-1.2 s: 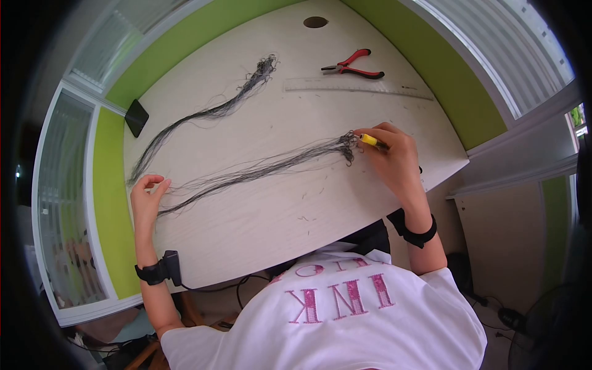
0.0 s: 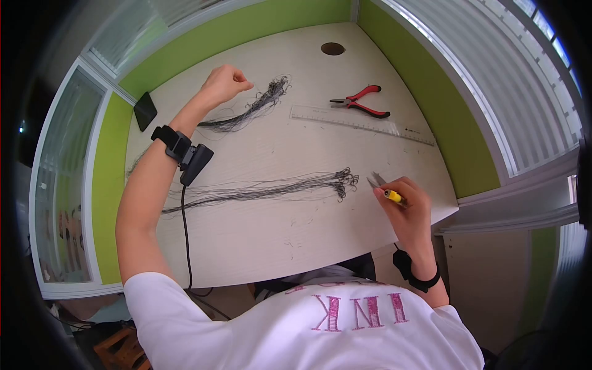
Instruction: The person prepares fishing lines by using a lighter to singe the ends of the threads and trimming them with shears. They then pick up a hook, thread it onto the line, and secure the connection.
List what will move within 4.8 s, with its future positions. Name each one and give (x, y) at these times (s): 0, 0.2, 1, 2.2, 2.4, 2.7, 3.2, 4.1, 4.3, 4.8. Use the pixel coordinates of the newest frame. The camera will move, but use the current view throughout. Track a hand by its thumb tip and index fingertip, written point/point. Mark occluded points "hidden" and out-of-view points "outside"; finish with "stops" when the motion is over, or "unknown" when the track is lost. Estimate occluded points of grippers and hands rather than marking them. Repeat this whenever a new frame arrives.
yellow lighter: (395, 197) (403, 198) (373, 205) (356, 210) (359, 188) (356, 182) (401, 209) (307, 230) (334, 203) (316, 199)
single thin fishing line: hidden hidden (192, 127) (209, 119) (226, 137) (256, 162) (259, 176) (255, 157) (258, 155) (260, 217)
left hand: (249, 85)/(241, 86) (260, 96)/(251, 98) (256, 97)/(251, 92) (247, 91)/(253, 78) (282, 154)/(288, 143) (311, 257)/(317, 256) (257, 178)/(258, 172) (239, 101)/(236, 101) (235, 103)/(233, 101) (275, 173)/(272, 158)
right hand: (379, 192)/(384, 192) (387, 193)/(391, 193) (356, 197)/(362, 197) (337, 201)/(342, 200) (328, 190)/(323, 180) (335, 180)/(321, 171) (371, 208)/(363, 196) (291, 238)/(286, 225) (324, 203)/(319, 188) (303, 197)/(302, 188)

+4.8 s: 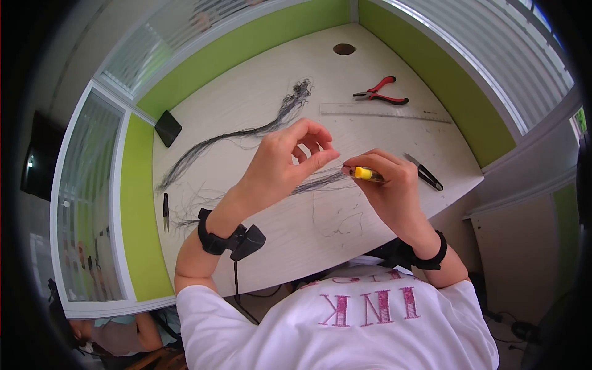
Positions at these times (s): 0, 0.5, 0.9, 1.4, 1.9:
yellow lighter: (366, 174) (551, 202) (568, 236) (493, 197) (492, 196)
single thin fishing line: (316, 199) (280, 135) (288, 142) (322, 217) (323, 180)
left hand: (327, 155)/(323, 141) (266, 125)/(265, 122) (268, 116)/(265, 113) (314, 218)/(298, 207) (203, 140)/(190, 128)
right hand: (354, 174)/(353, 165) (544, 196)/(539, 191) (561, 220)/(556, 215) (459, 188)/(459, 182) (456, 188)/(457, 182)

